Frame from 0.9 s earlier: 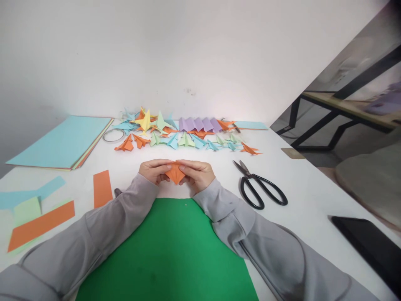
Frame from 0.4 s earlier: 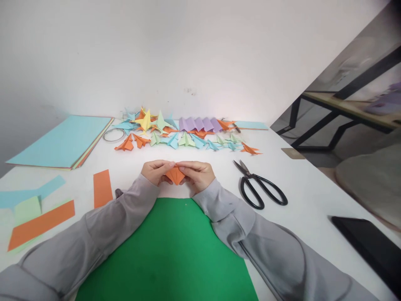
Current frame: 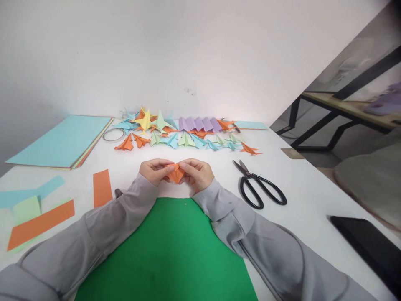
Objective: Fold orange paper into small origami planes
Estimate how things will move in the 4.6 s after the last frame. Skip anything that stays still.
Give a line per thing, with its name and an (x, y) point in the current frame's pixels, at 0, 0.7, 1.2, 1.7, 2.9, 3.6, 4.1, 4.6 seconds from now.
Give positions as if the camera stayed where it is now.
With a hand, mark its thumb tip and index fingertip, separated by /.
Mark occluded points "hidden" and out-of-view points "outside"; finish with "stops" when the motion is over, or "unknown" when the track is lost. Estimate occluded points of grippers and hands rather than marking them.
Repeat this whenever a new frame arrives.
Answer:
folded orange origami paper: (176, 174) (176, 175) (179, 177) (180, 182) (182, 189) (183, 193) (181, 189) (183, 189)
left hand: (177, 166)/(174, 164) (178, 166)/(174, 170) (180, 168)/(177, 173) (184, 176)/(178, 180) (182, 178)/(181, 184) (184, 181)/(171, 189) (183, 177)/(176, 186) (184, 178)/(173, 186)
right hand: (180, 165)/(178, 166) (179, 165)/(180, 169) (179, 165)/(181, 172) (177, 167)/(182, 176) (176, 171)/(184, 185) (174, 181)/(194, 186) (175, 173)/(180, 185) (176, 174)/(193, 183)

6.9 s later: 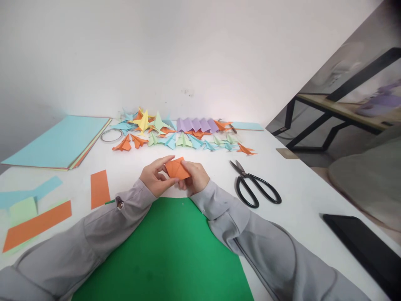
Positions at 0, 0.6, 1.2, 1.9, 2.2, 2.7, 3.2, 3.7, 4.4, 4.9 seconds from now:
folded orange origami paper: (177, 169) (179, 170) (173, 165) (176, 167) (170, 160) (174, 160) (174, 161) (175, 164) stops
left hand: (180, 180)/(176, 156) (180, 181)/(180, 161) (170, 164)/(175, 165) (176, 167)/(174, 168) (171, 163)/(162, 150) (175, 166)/(173, 162) (176, 169)/(174, 169) (179, 172)/(170, 175) (179, 172)/(172, 168) (181, 174)/(174, 168)
right hand: (181, 159)/(177, 177) (182, 159)/(177, 175) (177, 166)/(179, 157) (179, 163)/(181, 160) (175, 172)/(172, 164) (173, 170)/(174, 165) (176, 166)/(179, 166) (176, 165)/(182, 166) stops

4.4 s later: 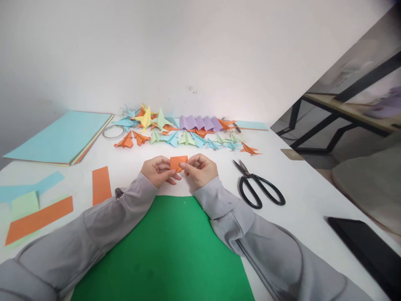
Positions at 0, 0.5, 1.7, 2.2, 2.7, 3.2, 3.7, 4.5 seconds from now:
left hand: (182, 171)/(174, 166) (184, 172)/(176, 166) (181, 167)/(175, 167) (181, 171)/(173, 165) (180, 169)/(169, 167) (179, 167)/(170, 165) (176, 164)/(168, 162) (182, 172)/(170, 164)

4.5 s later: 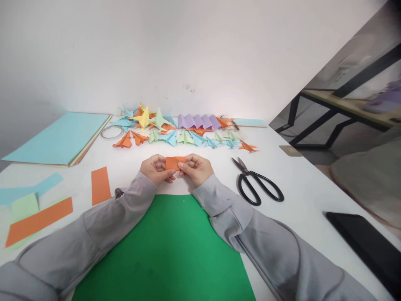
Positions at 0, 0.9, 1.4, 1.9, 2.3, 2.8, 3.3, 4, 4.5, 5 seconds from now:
left hand: (181, 170)/(169, 164) (181, 172)/(173, 164) (177, 172)/(173, 162) (183, 172)/(176, 177) (180, 177)/(176, 175) (186, 174)/(179, 184) (183, 175)/(177, 181) stops
right hand: (176, 164)/(182, 163) (177, 160)/(181, 171) (180, 158)/(184, 169) (180, 158)/(188, 170) (181, 156)/(189, 169) (174, 165)/(180, 175) (175, 167)/(178, 179) (175, 166)/(185, 185) (171, 166)/(184, 184) (175, 163)/(182, 184)

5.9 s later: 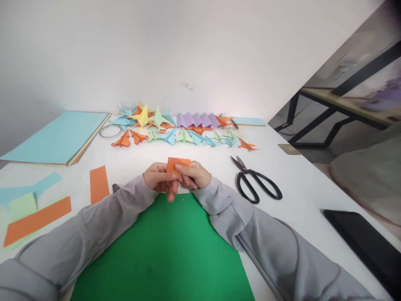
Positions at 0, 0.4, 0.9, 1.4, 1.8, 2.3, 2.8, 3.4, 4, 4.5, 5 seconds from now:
folded orange origami paper: (178, 166) (178, 165) (181, 158) (178, 160) (170, 154) (175, 173) (174, 175) (180, 168) (174, 165) (170, 169) (168, 171)
left hand: (180, 176)/(180, 182) (181, 174)/(170, 182) (171, 158)/(166, 173) (175, 164)/(169, 169) (165, 159)/(160, 163) (168, 153)/(167, 165) (172, 159)/(163, 168) (181, 169)/(170, 179) (175, 161)/(170, 169) (169, 158)/(167, 164) (168, 155)/(167, 166)
right hand: (175, 164)/(186, 183) (175, 164)/(189, 183) (181, 156)/(190, 179) (188, 151)/(181, 180) (190, 145)/(173, 168) (169, 173)/(172, 176) (165, 174)/(171, 181) (173, 163)/(179, 179) (174, 165)/(172, 164) (173, 169)/(167, 158) (172, 171)/(165, 162)

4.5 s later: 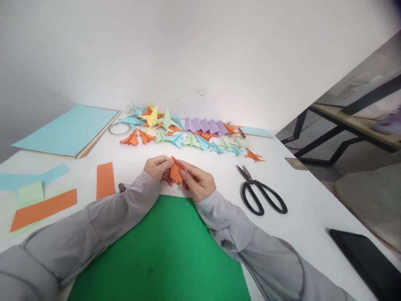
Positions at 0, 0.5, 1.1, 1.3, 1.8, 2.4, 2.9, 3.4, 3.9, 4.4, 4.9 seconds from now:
right hand: (181, 171)/(175, 160) (180, 173)/(173, 164) (177, 170)/(181, 172) stops

